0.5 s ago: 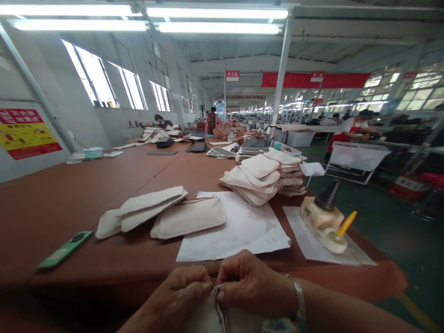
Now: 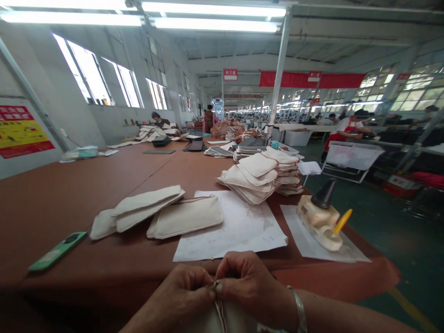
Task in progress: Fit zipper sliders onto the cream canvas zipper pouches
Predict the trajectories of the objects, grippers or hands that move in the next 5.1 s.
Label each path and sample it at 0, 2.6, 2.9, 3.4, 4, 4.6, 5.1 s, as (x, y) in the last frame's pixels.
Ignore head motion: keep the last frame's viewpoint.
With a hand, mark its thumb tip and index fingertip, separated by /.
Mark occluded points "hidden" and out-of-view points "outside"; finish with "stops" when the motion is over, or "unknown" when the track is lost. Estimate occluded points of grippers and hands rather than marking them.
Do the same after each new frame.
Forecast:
cream canvas zipper pouch: (221, 318) (232, 310) (221, 317) (224, 327) (229, 326) (229, 287) (240, 161)
left hand: (224, 289)/(211, 307) (230, 293)/(216, 311) outside/(203, 316) (215, 305)/(208, 315) (211, 307)/(210, 308) (220, 294)/(217, 313) (172, 222)/(169, 214)
right hand: (217, 292)/(219, 291) (234, 280)/(228, 287) (224, 307)/(235, 310) (219, 313)/(223, 313) (226, 310)/(229, 308) (238, 289)/(224, 271) (264, 147)/(262, 150)

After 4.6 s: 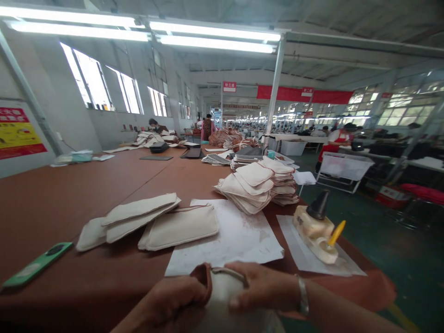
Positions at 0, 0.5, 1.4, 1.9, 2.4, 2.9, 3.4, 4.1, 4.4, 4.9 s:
cream canvas zipper pouch: (225, 303) (238, 171) (262, 173) stops
cream canvas zipper pouch: (182, 227) (182, 227) (186, 254) (186, 261) (192, 263) (182, 287) (201, 314) (210, 324) (211, 325) (212, 330)
cream canvas zipper pouch: hidden hidden (165, 219) (165, 219) (175, 222) (180, 225) stops
left hand: (217, 310)/(213, 332) (167, 232)/(164, 224) (203, 265)/(205, 266) (191, 219)/(188, 223) (186, 241)/(184, 237) (171, 273)/(187, 250) (197, 299)/(193, 307) (203, 307)/(196, 314) (209, 301)/(200, 310) (207, 302)/(202, 310)
right hand: (235, 306)/(221, 285) (261, 158)/(259, 160) (215, 218)/(203, 234) (202, 218)/(190, 229) (201, 210)/(192, 216) (204, 278)/(191, 278) (208, 289)/(207, 302) (209, 300)/(214, 304) (208, 305)/(211, 303) (217, 304)/(216, 302)

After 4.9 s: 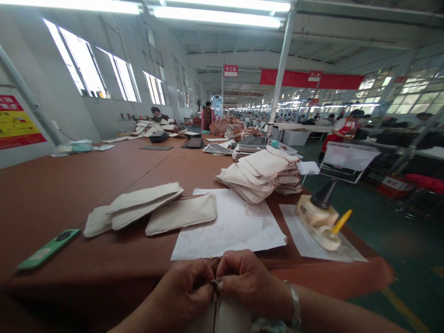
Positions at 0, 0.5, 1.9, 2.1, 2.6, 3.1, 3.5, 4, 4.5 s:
cream canvas zipper pouch: (219, 314) (216, 318) (224, 317) (228, 321) (231, 322) (231, 328) (231, 331) (234, 328) (241, 301)
left hand: (212, 289)/(208, 296) (218, 294)/(215, 304) (209, 310)/(205, 296) (205, 293)/(209, 306) (203, 301)/(211, 295) (201, 308)/(215, 296) (225, 299)/(200, 326) (231, 298)/(215, 327) unknown
right hand: (222, 291)/(221, 288) (228, 298)/(222, 305) (225, 294)/(228, 299) (223, 292)/(224, 303) (222, 302)/(221, 306) (229, 314)/(223, 308) (229, 321)/(229, 315) (241, 325)/(237, 309) (256, 255)/(247, 241)

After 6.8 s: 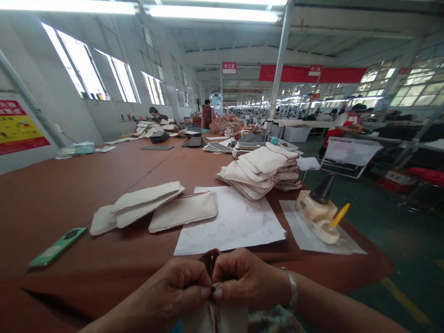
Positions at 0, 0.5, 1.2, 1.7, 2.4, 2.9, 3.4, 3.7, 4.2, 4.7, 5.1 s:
cream canvas zipper pouch: (215, 314) (217, 317) (210, 324) (232, 317) (231, 318) (227, 321) (227, 319) (236, 320) (232, 253) (261, 154) (261, 154)
left hand: (211, 292)/(203, 303) (215, 290)/(205, 300) (219, 290)/(209, 308) (221, 303)/(208, 321) (227, 316)/(213, 320) (220, 300)/(217, 312) (215, 299)/(214, 304) (224, 307)/(216, 308) unknown
right hand: (211, 303)/(221, 296) (220, 291)/(222, 291) (226, 310)/(233, 312) (233, 278)/(237, 300) (233, 302)/(240, 308) (236, 308)/(237, 310) (234, 305)/(238, 306) (236, 302)/(237, 303) (227, 220)/(228, 223) unknown

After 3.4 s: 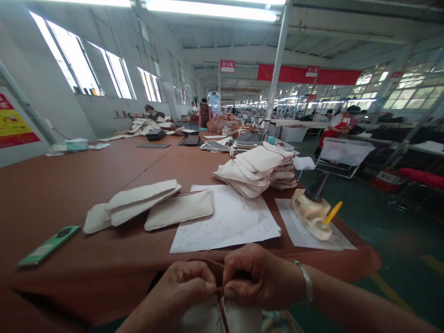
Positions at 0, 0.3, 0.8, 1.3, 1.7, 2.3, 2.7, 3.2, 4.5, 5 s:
cream canvas zipper pouch: (222, 314) (231, 316) (228, 251) (258, 153) stops
cream canvas zipper pouch: (180, 210) (180, 210) (180, 210) (180, 210) (179, 206) (179, 209) (178, 220) (177, 235) hidden hidden
bunch of cream canvas pouches: (143, 199) (143, 199) (143, 199) (141, 193) (144, 193) (151, 164) (194, 211) (193, 217) (197, 233) (192, 228)
cream canvas zipper pouch: hidden hidden hidden hidden hidden (159, 179) (159, 179) (142, 186) (193, 215) (187, 211)
left hand: (210, 293)/(209, 298) (218, 300)/(211, 301) unknown
right hand: (229, 298)/(232, 299) (230, 295)/(232, 296) (222, 217)/(223, 220) unknown

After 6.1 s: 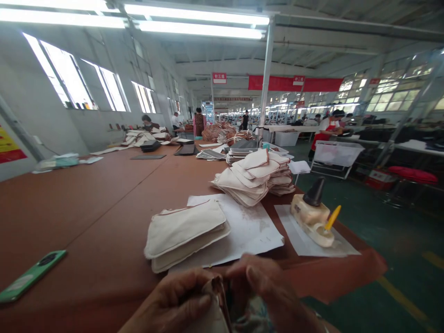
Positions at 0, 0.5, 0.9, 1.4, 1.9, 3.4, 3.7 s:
cream canvas zipper pouch: (212, 310) (198, 300) (210, 297) (201, 305) (229, 305) (206, 242) (215, 200)
left hand: (216, 296)/(215, 305) (199, 281)/(194, 291) (209, 283)/(204, 298) (207, 281)/(207, 301) (219, 294)/(208, 319) unknown
right hand: (238, 280)/(227, 293) (212, 282)/(212, 282) (214, 264)/(222, 280) (216, 295)/(214, 296) (225, 270)/(224, 290) (210, 242)/(211, 244) (236, 162)/(238, 167)

